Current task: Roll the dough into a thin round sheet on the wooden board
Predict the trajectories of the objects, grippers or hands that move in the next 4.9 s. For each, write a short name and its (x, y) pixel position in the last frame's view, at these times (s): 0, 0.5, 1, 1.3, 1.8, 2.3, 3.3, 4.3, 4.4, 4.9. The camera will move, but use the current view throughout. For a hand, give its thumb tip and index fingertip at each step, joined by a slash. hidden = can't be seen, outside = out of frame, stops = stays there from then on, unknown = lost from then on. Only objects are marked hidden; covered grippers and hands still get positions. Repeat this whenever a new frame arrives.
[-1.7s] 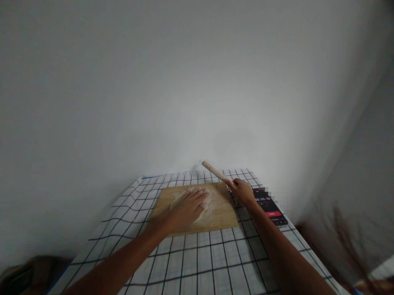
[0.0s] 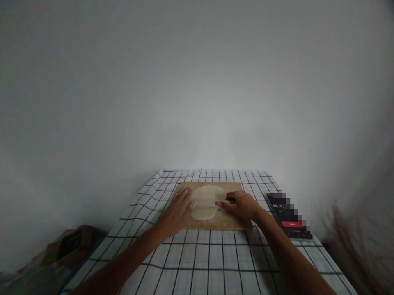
wooden rolling pin: (211, 204) (217, 195) (215, 198) (212, 209) (215, 200) (220, 193) (219, 202) (223, 199) (223, 201) (225, 208)
left hand: (191, 203)/(193, 189) (209, 176)/(211, 175) (201, 188)/(205, 182) (191, 235)/(198, 210) (206, 186)/(209, 180) (213, 178)/(216, 178) (212, 184)/(215, 182) (207, 193)/(213, 185) (202, 203)/(209, 191) (212, 194)/(218, 185)
right hand: (219, 202)/(229, 207) (225, 195)/(233, 202) (223, 197)/(232, 202) (220, 214)/(229, 207) (222, 200)/(233, 207) (228, 196)/(236, 202) unknown

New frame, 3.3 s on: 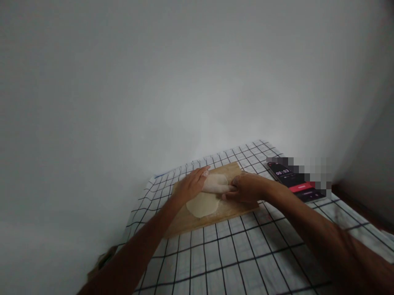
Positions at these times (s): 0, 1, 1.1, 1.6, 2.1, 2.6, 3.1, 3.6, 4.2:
wooden rolling pin: (219, 189) (221, 186) (221, 188) (225, 195) (236, 186) (222, 199) (227, 194) (238, 174) (230, 190)
left hand: (205, 174)/(209, 170) (202, 186)/(206, 175) (199, 199)/(204, 183) (207, 186)/(212, 173) (235, 156)/(238, 160) (202, 215)/(206, 194) (212, 192)/(215, 177) (235, 151)/(235, 153) (229, 201)/(220, 181)

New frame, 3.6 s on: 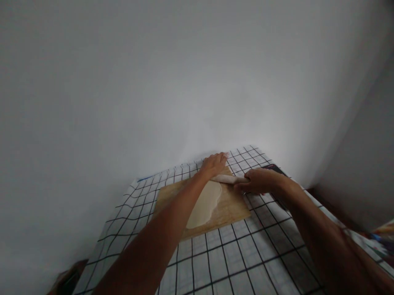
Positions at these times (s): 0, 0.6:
wooden rolling pin: (230, 179) (222, 196)
left hand: (228, 155)/(226, 157) (221, 208)/(211, 187)
right hand: (235, 188)/(251, 191) (241, 210)/(245, 201)

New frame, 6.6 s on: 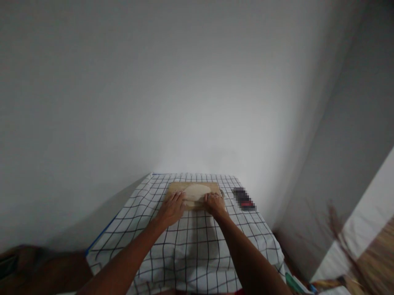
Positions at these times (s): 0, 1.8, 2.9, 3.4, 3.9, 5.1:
wooden rolling pin: (194, 203) (201, 187) (199, 188) (197, 192) (193, 205) (195, 192)
left hand: (184, 204)/(188, 196) (198, 174)/(193, 178) (194, 181)/(193, 180) (190, 190)/(192, 185) (184, 209)/(187, 199) unknown
right hand: (205, 198)/(206, 200) (211, 173)/(211, 176) (206, 184)/(206, 182) (203, 190)/(206, 186) (201, 205)/(202, 198) (203, 187)/(206, 182)

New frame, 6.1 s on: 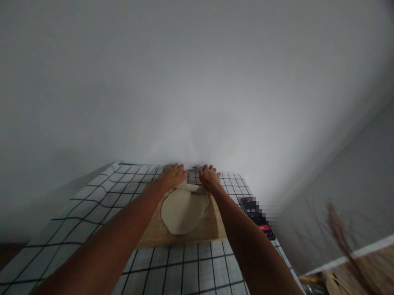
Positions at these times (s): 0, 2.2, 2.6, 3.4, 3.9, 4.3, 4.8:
wooden rolling pin: (190, 188) (226, 181) (225, 177) (224, 177) (223, 175) (225, 175) (232, 178)
flat round dough sheet: (184, 210) (184, 210) (184, 210) (184, 210) (184, 210) (184, 211) (192, 202)
left hand: (183, 175)/(183, 175) (185, 193)/(200, 183) unknown
right hand: (201, 170)/(204, 170) (215, 185)/(217, 196) (214, 185)/(216, 195) (213, 187)/(215, 197) (213, 188)/(215, 197) (214, 187)/(216, 197) (221, 182)/(219, 193)

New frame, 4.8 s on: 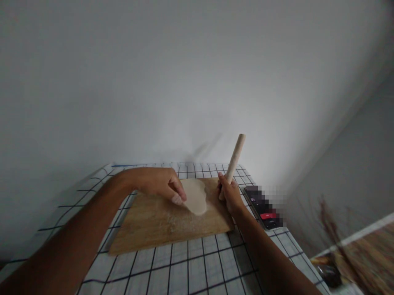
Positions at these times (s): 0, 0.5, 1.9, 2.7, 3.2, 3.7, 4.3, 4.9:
wooden rolling pin: (231, 167) (226, 165) (191, 193) (196, 192) (196, 191) (197, 192) (194, 190) (195, 186)
flat round dough sheet: (190, 195) (182, 205) (172, 207) stops
left hand: (181, 200)/(187, 197) (177, 194)/(178, 187) (188, 167)/(192, 163) (191, 175)/(191, 177) (193, 184)/(195, 183) (191, 184)/(194, 180) (191, 179)/(190, 180) (190, 171)/(186, 177)
right hand: (220, 173)/(220, 184) (215, 177)/(214, 184) (204, 196)/(217, 199) (207, 184)/(210, 183) (205, 183)/(207, 180) (210, 185)/(209, 183) (205, 178)/(205, 179) (208, 174)/(208, 176)

